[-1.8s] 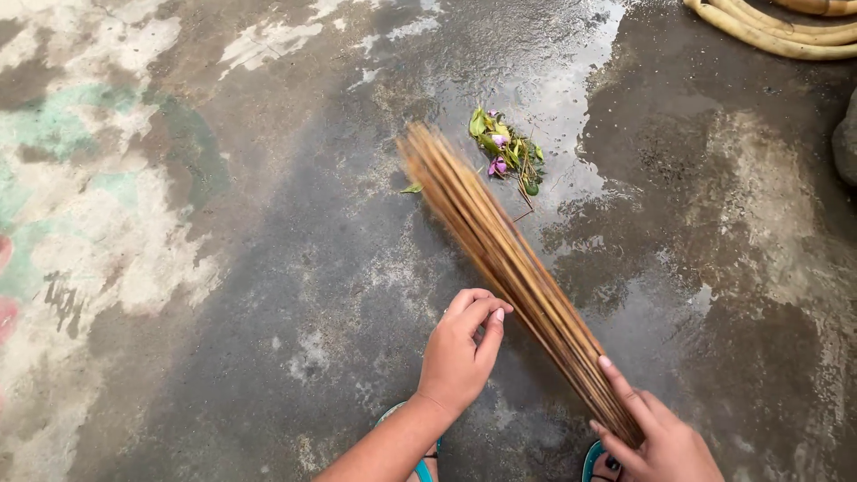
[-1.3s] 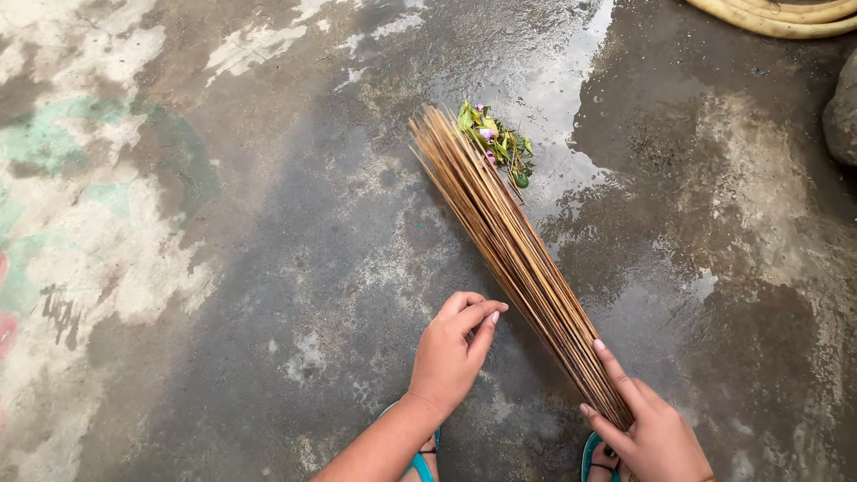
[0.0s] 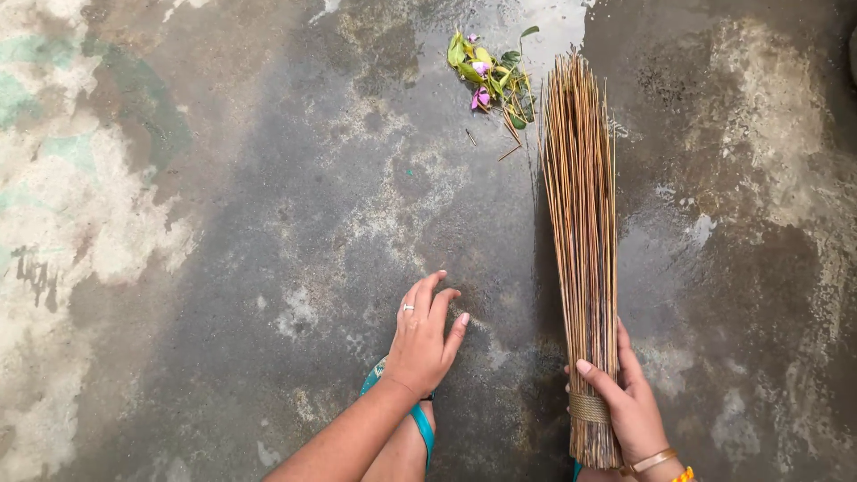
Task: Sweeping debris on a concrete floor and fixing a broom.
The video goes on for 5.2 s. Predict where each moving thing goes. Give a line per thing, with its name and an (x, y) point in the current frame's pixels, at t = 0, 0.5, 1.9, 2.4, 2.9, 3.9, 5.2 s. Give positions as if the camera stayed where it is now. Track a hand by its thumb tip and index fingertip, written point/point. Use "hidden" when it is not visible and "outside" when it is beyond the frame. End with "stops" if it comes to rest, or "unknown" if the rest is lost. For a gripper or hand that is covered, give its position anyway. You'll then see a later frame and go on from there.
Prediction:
straw stick broom: (585, 261) (583, 251) (645, 242) (611, 249) (632, 256) (665, 252) (579, 228)
pile of leaves and flowers: (493, 83) (493, 83) (493, 83) (493, 83) (493, 83) (493, 83) (500, 61)
left hand: (463, 315)/(452, 292) (463, 335)/(457, 313) (449, 332)/(437, 304) (449, 335)/(438, 309) (450, 337)/(441, 313) stops
right hand: (585, 365)/(614, 319) (578, 365)/(576, 347) (605, 360)/(638, 321) (611, 383)/(647, 327) (641, 367)/(677, 314) (655, 349)/(703, 307) (624, 352)/(643, 279)

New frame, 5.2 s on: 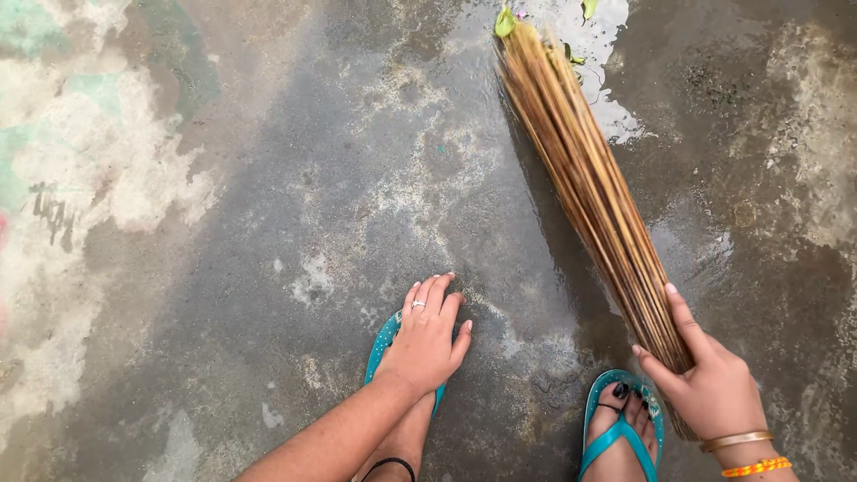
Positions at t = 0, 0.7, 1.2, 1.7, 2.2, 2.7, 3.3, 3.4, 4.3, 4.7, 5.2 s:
straw stick broom: (605, 225) (535, 223) (542, 216) (515, 198) (559, 273) (745, 256) (724, 260) (706, 258) (677, 271) (669, 273) (689, 263)
pile of leaves and flowers: (546, 40) (545, 63) stops
right hand: (636, 354)/(666, 283) (609, 367)/(645, 293) (592, 345)/(627, 277) (559, 320)/(577, 249) (647, 410)/(648, 334) (709, 370)/(766, 330) (696, 358)/(753, 322) (686, 359)/(740, 324) (674, 391)/(722, 340) (661, 386)/(709, 343) (671, 366)/(718, 328)

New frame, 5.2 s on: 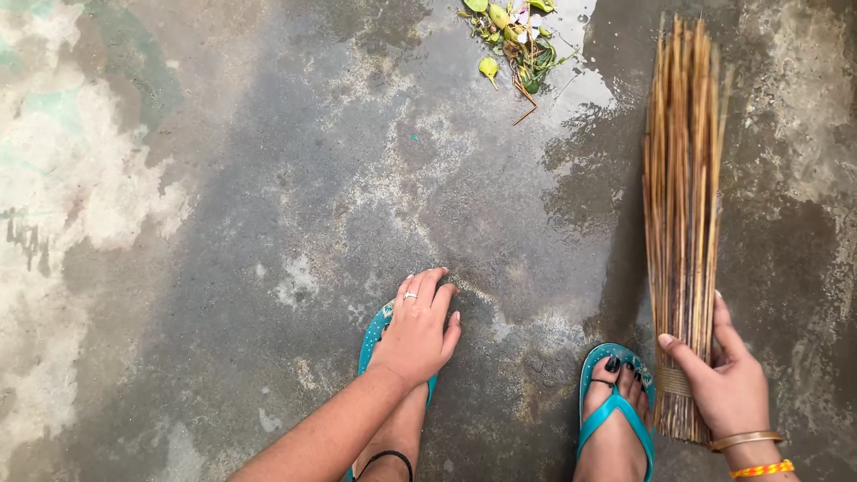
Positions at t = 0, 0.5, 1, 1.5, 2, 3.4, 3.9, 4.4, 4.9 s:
straw stick broom: (682, 230) (701, 213) (692, 208) (682, 191) stops
left hand: (455, 315)/(451, 288) (456, 316)/(452, 290) (456, 318)/(454, 291) (414, 293)/(422, 287) (499, 204)/(496, 197) outside outside outside unknown
right hand: (671, 337)/(715, 294) (680, 313)/(725, 268) (680, 323)/(734, 273) (725, 292)/(726, 215) (605, 208)/(578, 156) outside outside outside unknown

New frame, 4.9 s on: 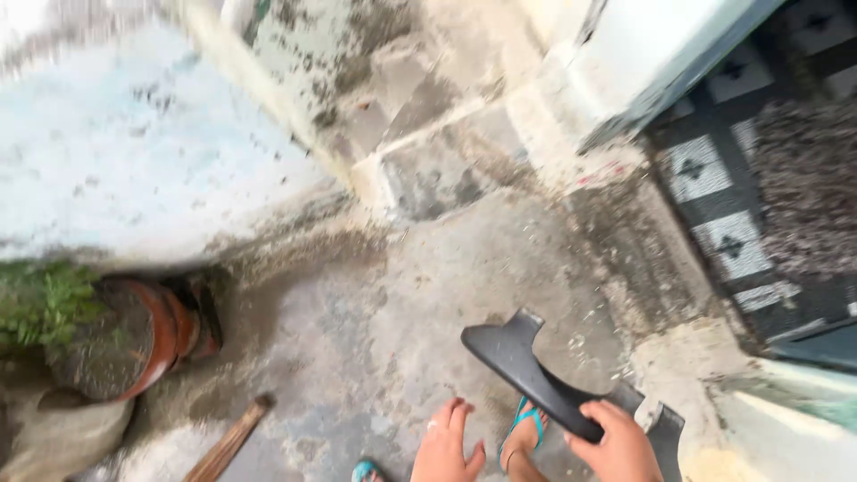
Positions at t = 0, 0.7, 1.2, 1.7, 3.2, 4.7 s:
low black oval stool: (556, 388) outside outside outside outside outside
left hand: (479, 438)/(467, 405) outside outside outside outside outside
right hand: (571, 440)/(587, 414) outside outside outside outside outside

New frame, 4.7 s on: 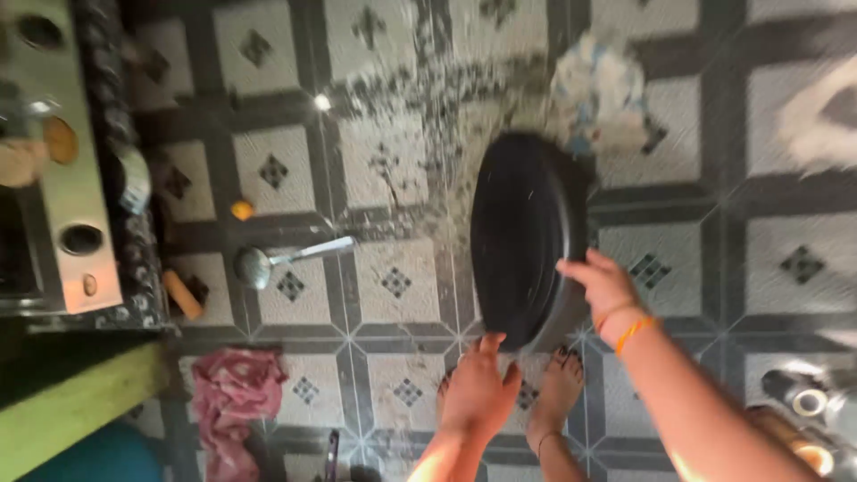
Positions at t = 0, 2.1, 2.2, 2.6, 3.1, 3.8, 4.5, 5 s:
low black oval stool: (529, 244) (801, 478) (801, 478) hidden hidden hidden hidden hidden
right hand: (562, 268)/(561, 260) outside outside outside outside outside outside outside

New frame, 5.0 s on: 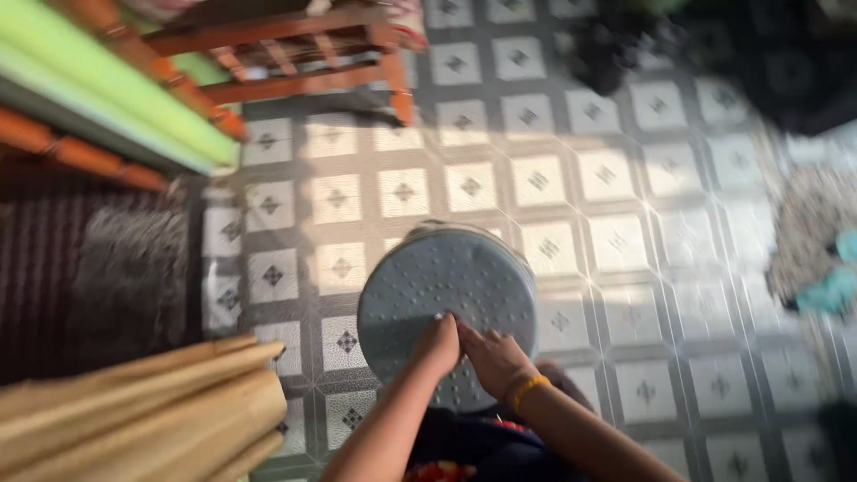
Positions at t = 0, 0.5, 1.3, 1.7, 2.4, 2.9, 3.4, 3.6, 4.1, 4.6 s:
round grey plastic stool: (447, 316) (555, 255) (835, 214) outside outside outside outside outside outside outside
left hand: (456, 337)/(452, 329) (545, 286)/(547, 272) (819, 217)/(817, 220) outside outside outside outside outside outside outside
right hand: (480, 362)/(460, 338) (575, 305)/(564, 288) (818, 224)/(821, 218) outside outside outside outside outside outside outside

